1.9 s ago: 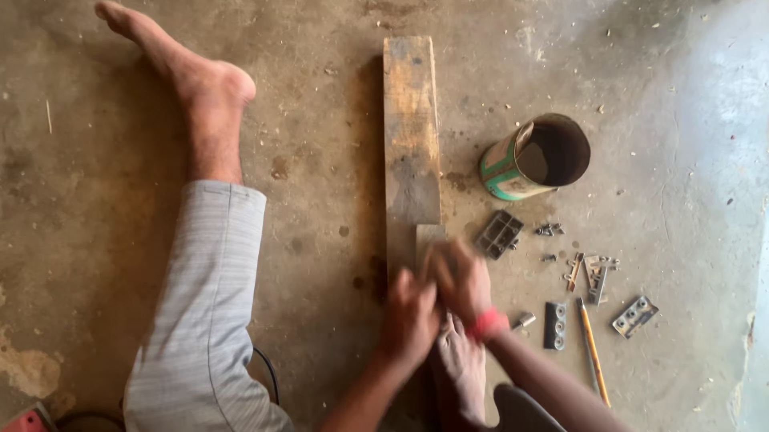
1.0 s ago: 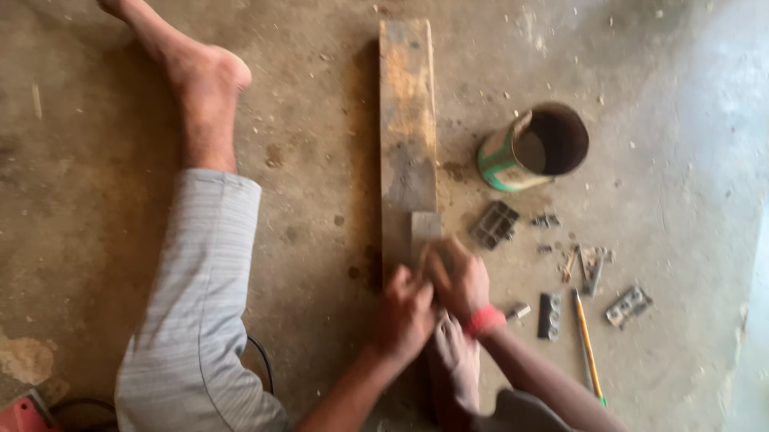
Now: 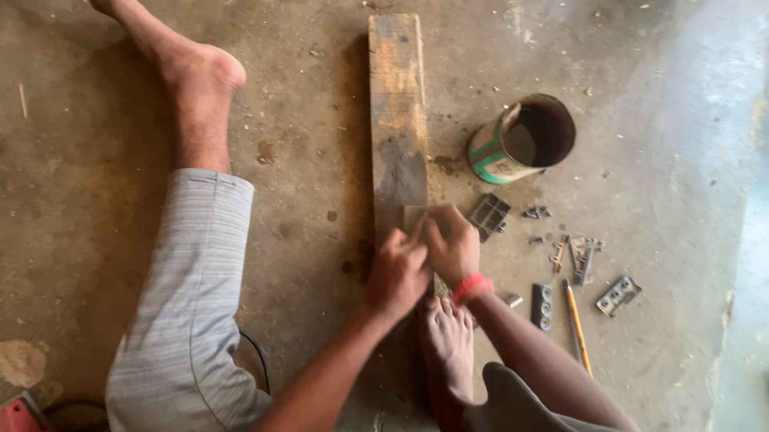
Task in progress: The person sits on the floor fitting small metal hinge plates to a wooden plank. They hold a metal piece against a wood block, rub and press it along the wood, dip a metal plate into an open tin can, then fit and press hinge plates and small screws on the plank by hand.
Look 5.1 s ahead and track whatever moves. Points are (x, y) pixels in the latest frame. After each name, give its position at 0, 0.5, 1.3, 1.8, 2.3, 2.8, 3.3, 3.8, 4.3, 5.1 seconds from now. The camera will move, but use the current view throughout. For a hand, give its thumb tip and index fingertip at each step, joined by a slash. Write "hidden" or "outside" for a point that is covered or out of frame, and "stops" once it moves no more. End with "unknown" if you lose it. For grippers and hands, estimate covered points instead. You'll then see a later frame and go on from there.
flat dark metal blade plate: (427, 230) (432, 219) (433, 244) (434, 230) (433, 217) (436, 209) (434, 205) (431, 204) (431, 205) (432, 226)
left hand: (425, 267)/(427, 256) (430, 255)/(431, 240) (428, 277)/(426, 268) (429, 266)/(426, 259) (433, 246)/(429, 241) (435, 238)/(434, 228) (431, 237)/(430, 227) (433, 236)/(431, 223) (428, 235)/(427, 224) (425, 259)/(424, 248)
right hand: (430, 225)/(430, 217) (436, 212)/(436, 205) (437, 230)/(437, 225) (440, 221)/(441, 218) (442, 208)/(443, 201) (441, 198)/(443, 193) (438, 194)/(439, 190) (436, 195)/(437, 189) (435, 194)/(436, 189) (436, 215)/(439, 212)

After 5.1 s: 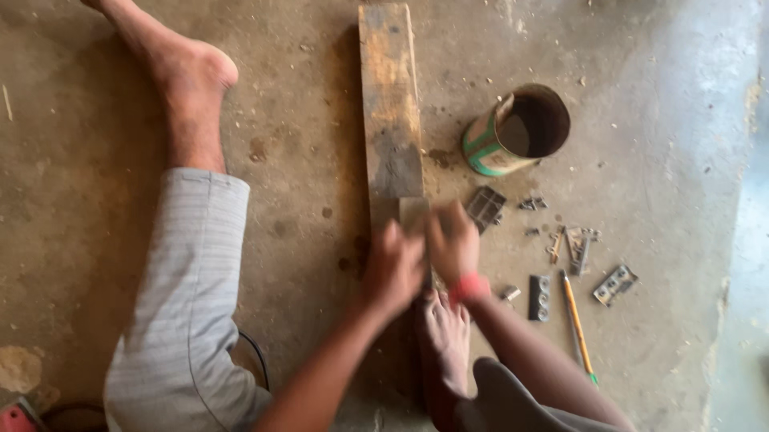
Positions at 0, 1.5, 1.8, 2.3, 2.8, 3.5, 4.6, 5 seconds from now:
grey sharpening stone: (413, 222) (418, 225) (416, 243) (416, 235) (416, 235) (416, 235) (419, 239) (426, 227)
flat dark metal blade plate: (429, 227) (502, 264) (490, 256) (442, 260) (435, 250) (436, 257) (454, 234) (496, 266)
left hand: (422, 261)/(421, 250) (407, 253)/(392, 220) (432, 252)/(398, 255) (436, 288)/(423, 248) (434, 282)/(431, 258) (432, 283)/(431, 266) (424, 249)/(420, 214) (409, 235)/(400, 217)
right hand: (433, 216)/(436, 213) (513, 248)/(510, 238) (498, 242)/(496, 229) (442, 245)/(440, 230) (432, 240)/(434, 229) (433, 240)/(435, 231) (459, 214)/(458, 205) (505, 249)/(504, 239)

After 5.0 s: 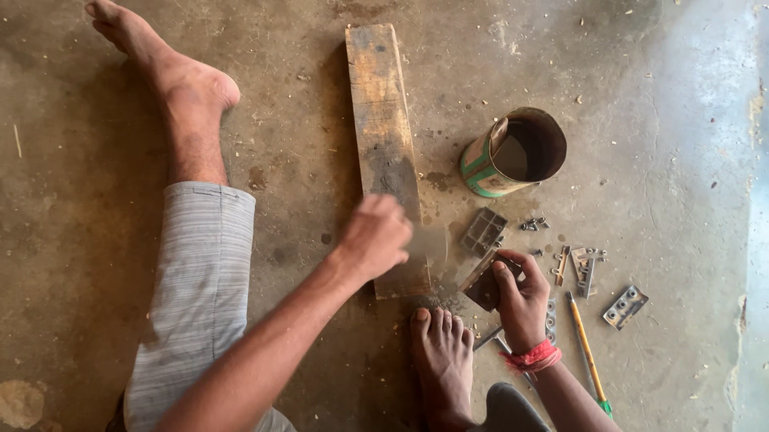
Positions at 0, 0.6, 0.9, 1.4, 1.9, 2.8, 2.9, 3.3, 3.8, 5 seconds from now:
wooden plank: (386, 162) (386, 162) (390, 178) (398, 202) stops
grey sharpening stone: (419, 244) (404, 238) (408, 250) (408, 280) (407, 289) (404, 270) stops
flat dark metal blade plate: (490, 282) (485, 283) (489, 287) (489, 296) (451, 287) (428, 274) (429, 272) (429, 268) (426, 270) (425, 291)
left hand: (403, 252)/(393, 234) (413, 146)/(336, 102) (421, 182)/(365, 118) (417, 220)/(377, 197) (400, 269)/(392, 240) (425, 299)/(406, 253) (437, 309)/(422, 263) (427, 302)/(420, 264) (434, 304)/(416, 258) (431, 325)/(414, 279)
right hand: (498, 265)/(497, 254) (491, 265)/(489, 254) (500, 270)/(498, 259) (495, 280)/(496, 268) (456, 272)/(453, 258) (427, 257)/(427, 246) (424, 257)/(426, 247) (427, 258)/(427, 243) (425, 254)/(427, 243) (419, 273)/(421, 265)

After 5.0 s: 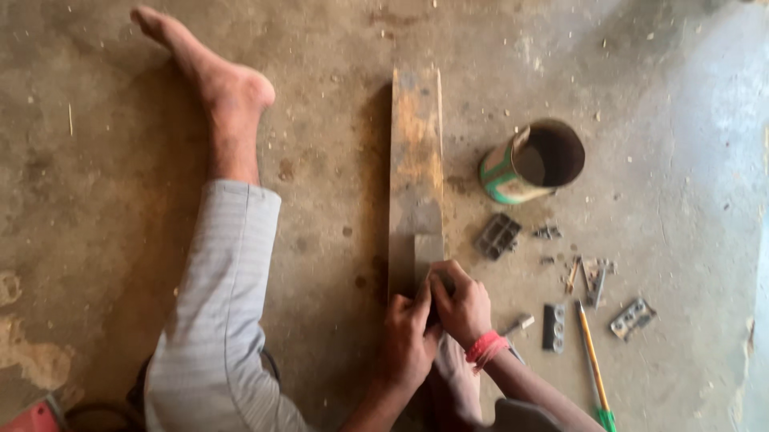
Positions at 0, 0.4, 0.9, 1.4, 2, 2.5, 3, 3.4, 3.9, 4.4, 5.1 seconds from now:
flat dark metal blade plate: (437, 290) (443, 290) (446, 286) (446, 264) (450, 247) (450, 246) (450, 264) (450, 242) (448, 264) (449, 276) (444, 243)
left hand: (441, 324)/(428, 278) (436, 315)/(431, 270) (438, 314)/(438, 268) (439, 295)/(440, 252) (442, 273)/(440, 235) (439, 276)/(439, 239) (439, 293)/(439, 253) (442, 271)/(442, 233) (436, 290)/(440, 251) (441, 301)/(441, 257) (441, 276)/(435, 237)
right hand: (433, 273)/(435, 266) (437, 266)/(438, 259) (447, 265)/(448, 259) (449, 250)/(452, 246) (449, 235)/(453, 228) (449, 237)/(453, 232) (448, 254)/(451, 248) (452, 230)/(458, 225) (450, 250)/(453, 244) (449, 256)/(453, 251) (444, 231)/(447, 225)

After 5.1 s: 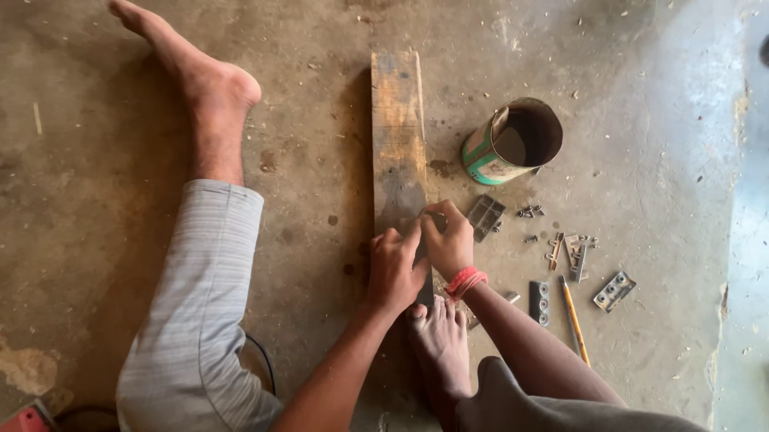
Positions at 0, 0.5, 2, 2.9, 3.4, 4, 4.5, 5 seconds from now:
flat dark metal blade plate: (428, 230) (426, 227) (434, 268) (434, 269) (435, 259) (436, 222) (432, 226) (435, 228)
left hand: (426, 264)/(418, 225) (422, 260)/(412, 222) (427, 298)/(422, 254) (424, 299)/(422, 258) (426, 294)/(424, 253) (433, 254)/(428, 217) (425, 264)/(422, 227) (425, 263)/(422, 227)
right hand: (428, 219)/(430, 212) (425, 221)/(427, 214) (430, 249)/(432, 244) (430, 253)/(434, 248) (432, 247)/(436, 240) (434, 214)/(438, 209) (430, 221)/(435, 214) (432, 222)/(437, 219)

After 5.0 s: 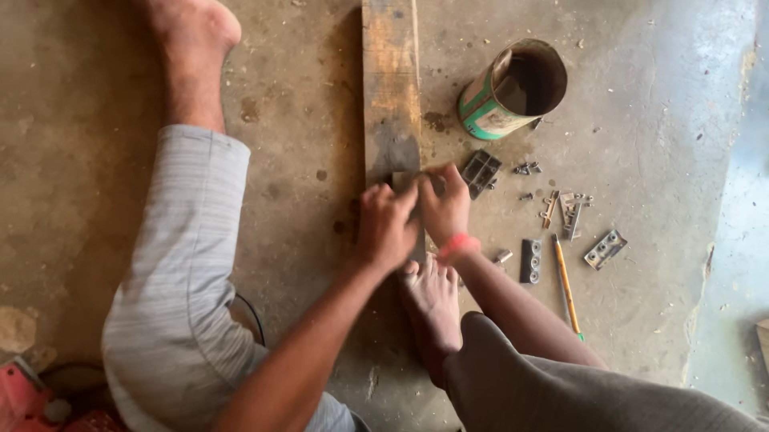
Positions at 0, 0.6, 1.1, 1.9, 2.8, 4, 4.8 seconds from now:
flat dark metal blade plate: (428, 188) (432, 232) (431, 233) (431, 187) (435, 175) (427, 238) (428, 184)
left hand: (417, 224)/(415, 187) (423, 262)/(420, 220) (427, 263)/(423, 222) (429, 213)/(426, 174) (426, 208)/(423, 172) (423, 266)/(416, 222) (420, 215)/(417, 177)
right hand: (425, 182)/(430, 179) (430, 215)/(433, 210) (430, 216)/(433, 209) (434, 175)/(437, 170) (436, 165)/(438, 159) (424, 220)/(427, 213) (428, 172)/(433, 167)

